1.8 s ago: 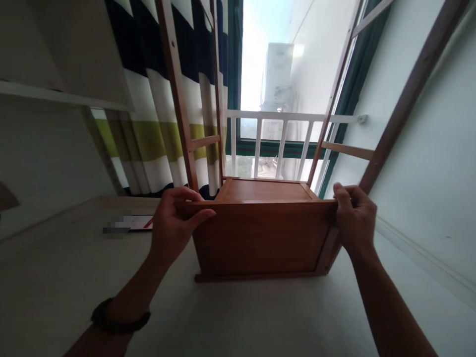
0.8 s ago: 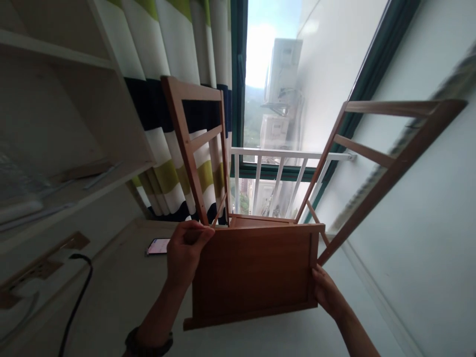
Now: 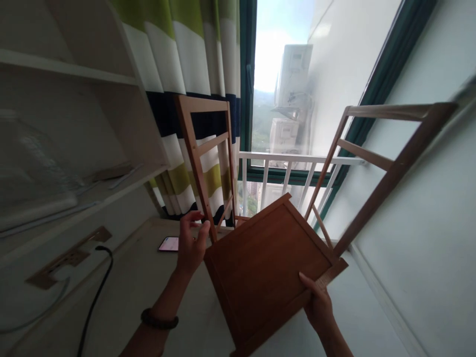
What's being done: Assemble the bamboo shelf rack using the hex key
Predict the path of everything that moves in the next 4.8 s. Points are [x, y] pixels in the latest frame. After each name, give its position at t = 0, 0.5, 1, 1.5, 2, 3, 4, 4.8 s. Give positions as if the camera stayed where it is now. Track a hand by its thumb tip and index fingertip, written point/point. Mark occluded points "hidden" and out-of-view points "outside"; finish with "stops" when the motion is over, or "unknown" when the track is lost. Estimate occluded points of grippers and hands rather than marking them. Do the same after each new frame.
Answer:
bamboo shelf panel: [269, 273] [294, 249] [265, 223] [270, 232] [273, 229] stops
bamboo ladder-style side frame: [212, 159] [220, 164] [226, 160] [232, 163] [232, 157] [226, 160] [211, 174] [211, 174]
left hand: [207, 223]/[201, 215] [220, 232]/[220, 230] [213, 236]/[227, 230] [214, 262]/[225, 234] [218, 250]/[222, 241] [220, 256]/[224, 235] [204, 244]/[205, 248] [208, 248]/[211, 244]
right hand: [304, 275]/[307, 261] [320, 250]/[325, 249] [295, 220]/[299, 221] [296, 240]/[298, 241] [296, 243]/[302, 243] [278, 245]/[282, 247] stops

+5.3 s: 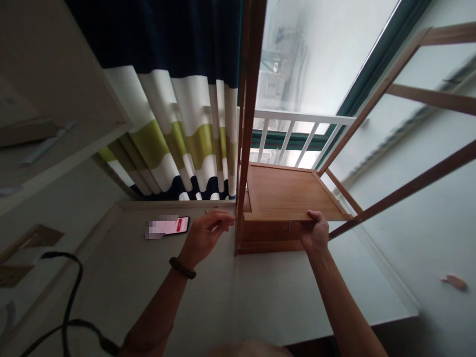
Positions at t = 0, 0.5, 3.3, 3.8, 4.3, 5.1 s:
left hand: [231, 223]/[234, 221] [235, 226]/[234, 220] [236, 222]/[239, 217] [237, 224]/[242, 231] [237, 223]/[241, 225] [291, 232]/[287, 227]

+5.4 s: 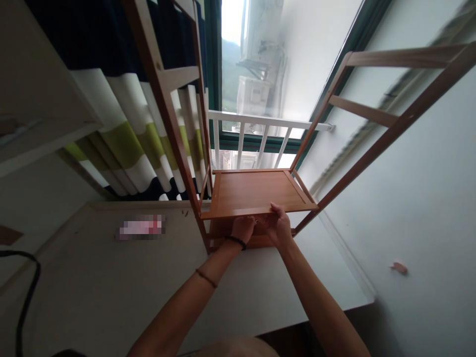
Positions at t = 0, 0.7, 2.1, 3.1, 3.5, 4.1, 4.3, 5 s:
metal hex key: hidden [243, 220] [171, 217] [167, 226] [173, 220] [179, 217] [181, 217] [183, 218]
left hand: [255, 222]/[255, 225] [244, 223]/[246, 225] [166, 218]/[172, 218] [167, 216]/[169, 214] [171, 217]/[169, 213] [176, 219]/[174, 217] [177, 219]/[175, 218] [182, 218]/[176, 220]

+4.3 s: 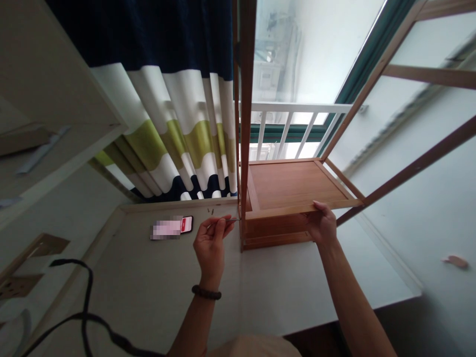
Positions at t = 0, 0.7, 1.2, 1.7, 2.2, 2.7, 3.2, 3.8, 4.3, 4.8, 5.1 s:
left hand: [223, 221]/[219, 219] [228, 220]/[221, 222] [227, 221]/[219, 222] [229, 221]/[221, 223] [228, 223]/[222, 226] [227, 219]/[226, 227] [231, 223]/[233, 219] [223, 220]/[225, 219] [221, 219]/[226, 217] [224, 220]/[225, 215] [217, 225]/[224, 219]

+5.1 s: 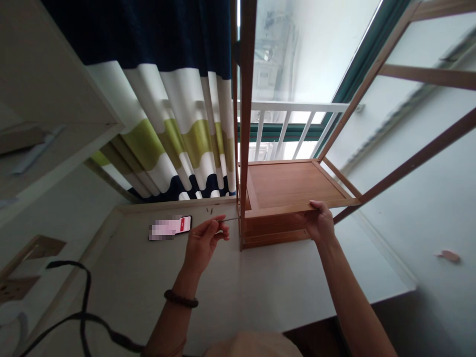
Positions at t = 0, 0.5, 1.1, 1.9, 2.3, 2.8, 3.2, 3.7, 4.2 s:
left hand: [217, 224]/[223, 218] [232, 221]/[235, 219] [229, 216]/[230, 227] [230, 223]/[226, 224] [220, 211]/[226, 227] [228, 219]/[231, 222] [222, 217]/[232, 226] [222, 221]/[223, 229] [223, 219]/[221, 213]

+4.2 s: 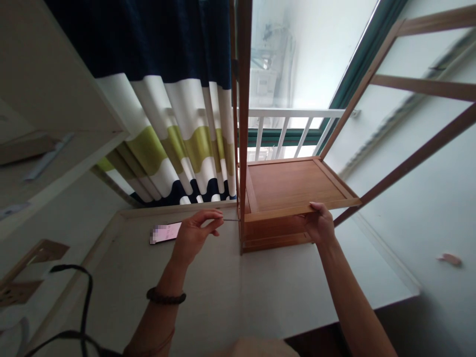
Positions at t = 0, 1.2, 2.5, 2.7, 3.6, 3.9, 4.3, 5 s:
left hand: [224, 222]/[221, 217] [224, 224]/[225, 220] [219, 230]/[217, 224] [220, 228]/[217, 223] [221, 228]/[218, 226] [216, 226]/[218, 221] [223, 228]/[222, 222] [222, 221]/[218, 216]
right hand: [310, 205]/[308, 201] [309, 205]/[306, 202] [308, 205]/[306, 202] [308, 205]/[306, 202] [308, 205]/[306, 202] [306, 203]/[307, 201] [302, 206]/[304, 204] [281, 211]/[285, 210]

